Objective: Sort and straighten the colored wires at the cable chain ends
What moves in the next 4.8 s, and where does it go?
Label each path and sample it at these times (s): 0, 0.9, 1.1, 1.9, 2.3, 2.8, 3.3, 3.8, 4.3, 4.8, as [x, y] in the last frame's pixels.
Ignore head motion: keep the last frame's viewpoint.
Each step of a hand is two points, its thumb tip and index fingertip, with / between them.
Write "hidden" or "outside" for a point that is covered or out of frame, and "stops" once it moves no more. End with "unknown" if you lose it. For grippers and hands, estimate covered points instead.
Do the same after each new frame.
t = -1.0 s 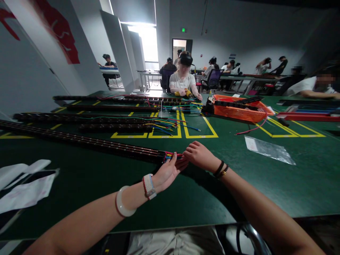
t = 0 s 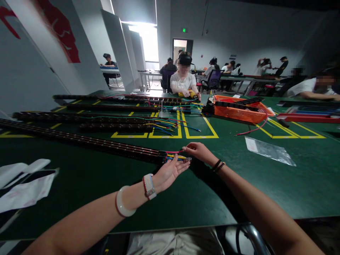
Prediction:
left hand: [179, 155]/[184, 157] [179, 155]/[186, 160] [179, 156]/[185, 159] [188, 163]/[190, 171] [191, 165]/[191, 174] [186, 160]/[193, 165] [178, 154]/[181, 155] [178, 154]/[182, 156] [178, 153]/[184, 156] [179, 153]/[186, 155]
right hand: [183, 148]/[186, 152] [182, 150]/[188, 153] [185, 155]/[193, 162] [181, 160]/[191, 167] [181, 155]/[183, 146] [179, 158]/[181, 156] [180, 159]/[180, 158] [181, 162]/[177, 156] [187, 156]/[188, 157] [184, 153]/[187, 155]

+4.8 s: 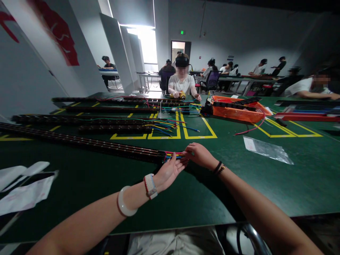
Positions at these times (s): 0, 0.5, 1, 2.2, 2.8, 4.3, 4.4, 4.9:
left hand: [178, 153]/[185, 155] [177, 154]/[185, 157] [177, 154]/[184, 156] [178, 156]/[185, 158] [182, 157]/[190, 166] [176, 155]/[180, 154] stops
right hand: [183, 153]/[186, 156] [179, 145]/[181, 149] [184, 160]/[192, 162] [184, 157]/[192, 164] [182, 157]/[190, 165] [180, 158]/[177, 158] [180, 159]/[177, 158] [182, 159]/[178, 154]

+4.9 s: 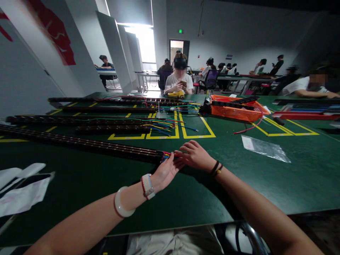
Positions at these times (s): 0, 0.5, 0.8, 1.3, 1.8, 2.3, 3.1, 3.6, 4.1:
left hand: [175, 154]/[180, 155] [175, 153]/[183, 155] [175, 154]/[183, 157] [175, 154]/[183, 155] [176, 155]/[184, 158] [175, 154]/[183, 156] [187, 162]/[193, 173] [187, 162]/[193, 173] [178, 153]/[186, 159]
right hand: [180, 158]/[177, 154] [182, 153]/[185, 155] [179, 146]/[180, 149] [185, 153]/[190, 158] [180, 150]/[187, 156] [184, 155]/[192, 162] [181, 159]/[192, 164] [176, 159]/[177, 152] [177, 156]/[180, 156]

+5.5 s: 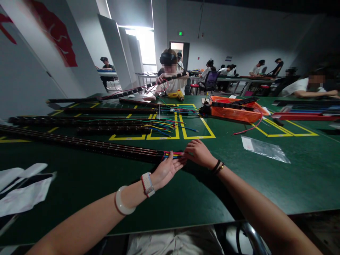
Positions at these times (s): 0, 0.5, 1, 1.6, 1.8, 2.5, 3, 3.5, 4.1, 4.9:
left hand: [174, 152]/[183, 154] [176, 154]/[183, 156] [176, 154]/[183, 154] [176, 154]/[185, 158] [175, 154]/[184, 157] [180, 156]/[186, 164] [184, 160]/[188, 171] [182, 157]/[189, 162] [175, 153]/[181, 154] [175, 152]/[183, 155]
right hand: [182, 154]/[186, 156] [179, 146]/[182, 150] [183, 157]/[191, 161] [181, 147]/[184, 150] [181, 151]/[188, 154] [181, 156]/[189, 163] [181, 156]/[183, 147] [179, 156]/[180, 154] [180, 158]/[178, 158] [180, 156]/[184, 156]

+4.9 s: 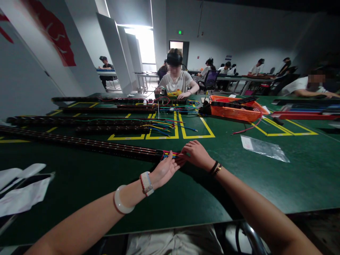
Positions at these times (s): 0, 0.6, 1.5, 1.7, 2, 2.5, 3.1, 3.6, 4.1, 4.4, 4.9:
left hand: [174, 152]/[182, 155] [175, 153]/[183, 155] [174, 153]/[183, 157] [174, 153]/[184, 157] [174, 153]/[183, 155] [176, 154]/[184, 157] [185, 160]/[188, 169] [187, 162]/[191, 172] [178, 153]/[184, 157] [174, 153]/[178, 154] [174, 151]/[182, 154]
right hand: [179, 155]/[183, 155] [177, 144]/[181, 148] [181, 150]/[186, 154] [179, 147]/[184, 151] [182, 153]/[190, 158] [181, 156]/[187, 163] [182, 153]/[189, 155] [174, 158]/[177, 154] [176, 155]/[179, 156] [177, 156]/[176, 157] [181, 156]/[183, 154]

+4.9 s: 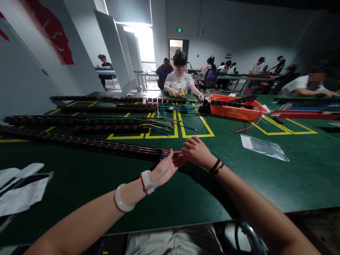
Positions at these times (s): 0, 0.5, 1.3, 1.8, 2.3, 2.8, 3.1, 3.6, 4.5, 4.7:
long black cable chain with colored wires: [91, 144] [90, 144] [90, 144] [91, 145] [90, 145] [90, 144] [90, 144] [89, 145] [78, 133] [76, 132]
left hand: [174, 150]/[181, 154] [174, 151]/[181, 154] [175, 152]/[183, 154] [174, 152]/[184, 153] [175, 153]/[184, 157] [175, 153]/[183, 153] [176, 153]/[185, 155] [186, 159]/[190, 174] [189, 164]/[192, 176] [165, 145]/[163, 141]
right hand: [180, 156]/[182, 153] [183, 154]/[184, 156] [177, 144]/[180, 149] [183, 154]/[189, 157] [180, 145]/[184, 149] [182, 152]/[190, 159] [181, 154]/[188, 160] [181, 153]/[188, 157] [175, 133]/[175, 132] [174, 133]/[174, 132]

